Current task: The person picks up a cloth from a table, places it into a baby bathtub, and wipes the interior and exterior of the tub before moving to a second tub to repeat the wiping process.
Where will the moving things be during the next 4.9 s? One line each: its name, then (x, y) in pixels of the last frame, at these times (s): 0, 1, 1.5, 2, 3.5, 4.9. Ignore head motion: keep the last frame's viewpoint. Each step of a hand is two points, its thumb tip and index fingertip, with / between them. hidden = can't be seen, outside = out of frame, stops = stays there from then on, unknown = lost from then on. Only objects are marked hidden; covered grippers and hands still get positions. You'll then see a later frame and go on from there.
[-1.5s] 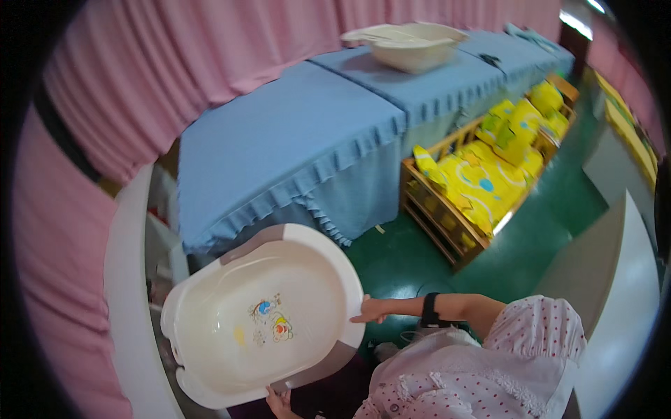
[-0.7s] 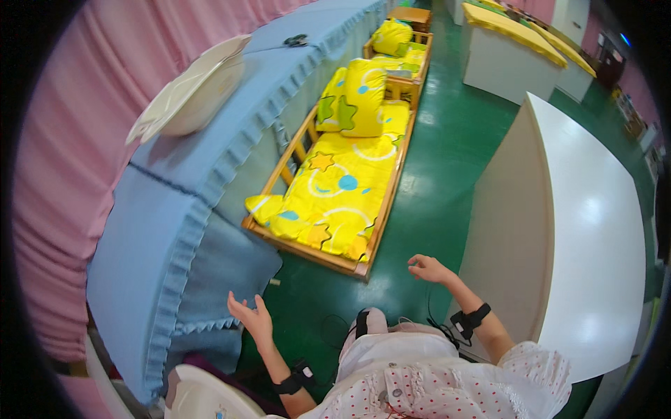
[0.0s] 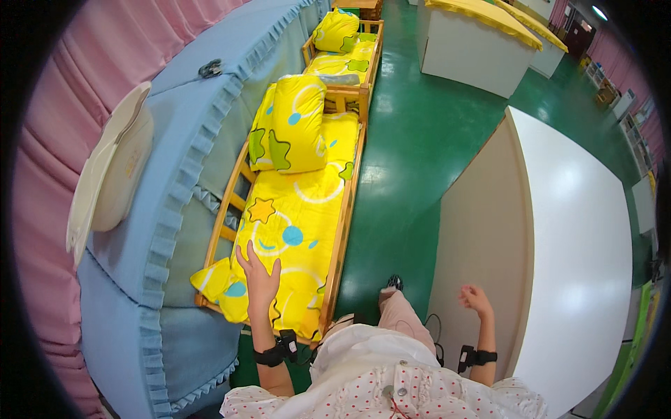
blue-gray patterned cloth: (211, 69) (211, 69) (211, 69) (211, 69) (336, 145) outside
left hand: (276, 263)/(248, 243) (280, 172)/(260, 171) (220, 104)/(201, 105) (219, 106)/(203, 95) (349, 157)/(335, 174) outside
right hand: (464, 296)/(463, 295) (374, 119)/(373, 119) (319, 84)/(317, 86) (268, 60)/(261, 57) (344, 147)/(335, 150) outside

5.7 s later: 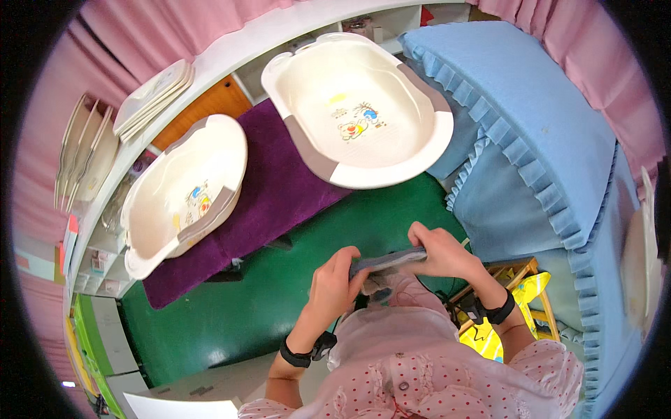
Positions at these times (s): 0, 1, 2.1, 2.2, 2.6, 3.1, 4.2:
cream baby bathtub: (356, 113) (356, 113) (338, 100) (336, 98) (340, 98) (346, 106) (309, 105)
blue-gray patterned cloth: (388, 261) (389, 60) (344, 126) (343, 124) (346, 122) (355, 131) (340, 129)
left hand: (367, 273)/(357, 254) (313, 94)/(308, 79) (285, 140)/(286, 143) (286, 143)/(287, 146) (297, 151)/(300, 152) (335, 170)/(335, 174) (270, 151)/(253, 141)
right hand: (412, 269)/(420, 246) (420, 47)/(436, 32) (440, 157)/(466, 135) (441, 148)/(464, 124) (437, 132)/(447, 128) (450, 116)/(453, 110) (280, 92)/(273, 89)

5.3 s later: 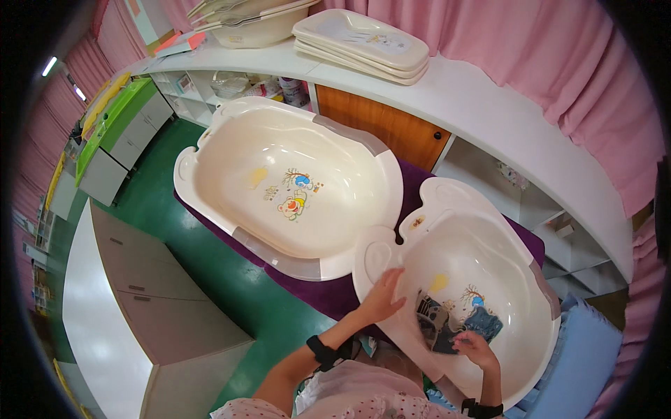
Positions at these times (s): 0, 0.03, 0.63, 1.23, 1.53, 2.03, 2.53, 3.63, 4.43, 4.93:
strip of clear tape: hidden hidden (258, 379) outside outside outside hidden hidden hidden hidden
left hand: (405, 297)/(405, 269) (406, 301)/(406, 273) (234, 372)/(236, 357) outside outside outside unknown
right hand: (454, 345)/(455, 341) (451, 346)/(452, 341) (264, 379)/(243, 361) outside outside outside unknown

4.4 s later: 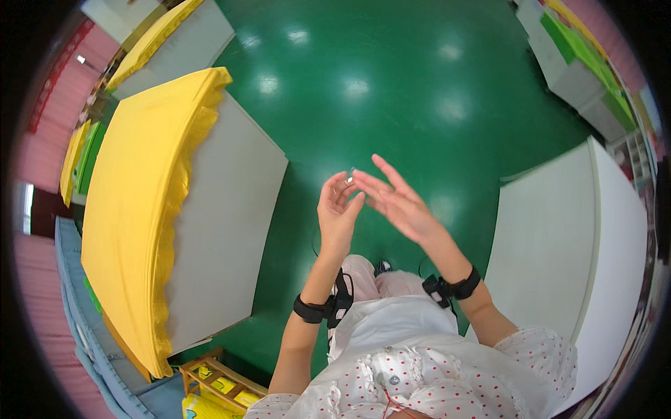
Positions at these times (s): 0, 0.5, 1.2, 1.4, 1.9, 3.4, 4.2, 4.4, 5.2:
strip of clear tape: (350, 179) (302, 45) outside outside outside outside outside outside outside
left hand: (364, 195)/(346, 174) (302, 41)/(301, 39) outside outside outside outside outside outside outside
right hand: (385, 193)/(373, 162) (327, 42)/(324, 38) outside outside outside outside outside outside outside

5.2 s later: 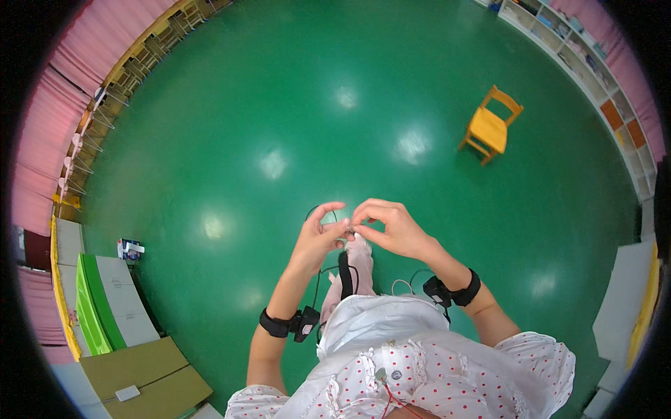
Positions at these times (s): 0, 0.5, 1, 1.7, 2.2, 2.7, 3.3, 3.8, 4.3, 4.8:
strip of clear tape: (349, 227) (321, 50) (296, 14) outside outside outside outside outside outside outside
left hand: (348, 219)/(345, 207) (317, 48)/(316, 48) (295, 12)/(294, 14) outside outside outside outside outside outside outside
right hand: (362, 230)/(362, 227) (424, 46)/(422, 45) outside outside outside outside outside outside outside outside

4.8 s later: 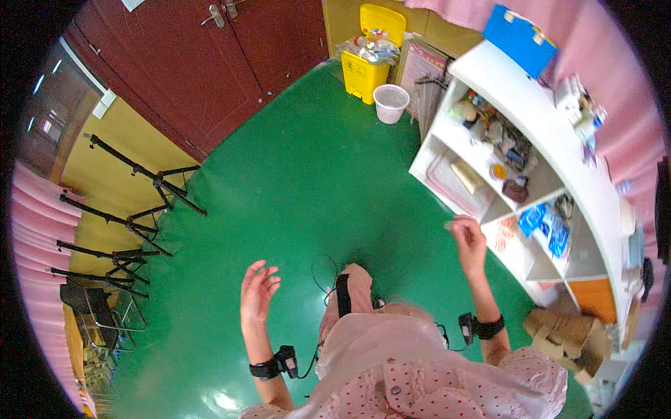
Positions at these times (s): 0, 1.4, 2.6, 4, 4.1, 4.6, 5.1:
strip of clear tape: (449, 225) (379, 29) hidden hidden hidden hidden hidden
left hand: (259, 273)/(261, 265) (290, 12)/(291, 13) (361, 14)/(375, 12) (479, 238)/(477, 230) (478, 287)/(476, 277) outside outside
right hand: (446, 223)/(447, 220) (379, 27)/(381, 28) (383, 8)/(385, 6) (257, 292)/(255, 293) (244, 303)/(242, 297) outside outside

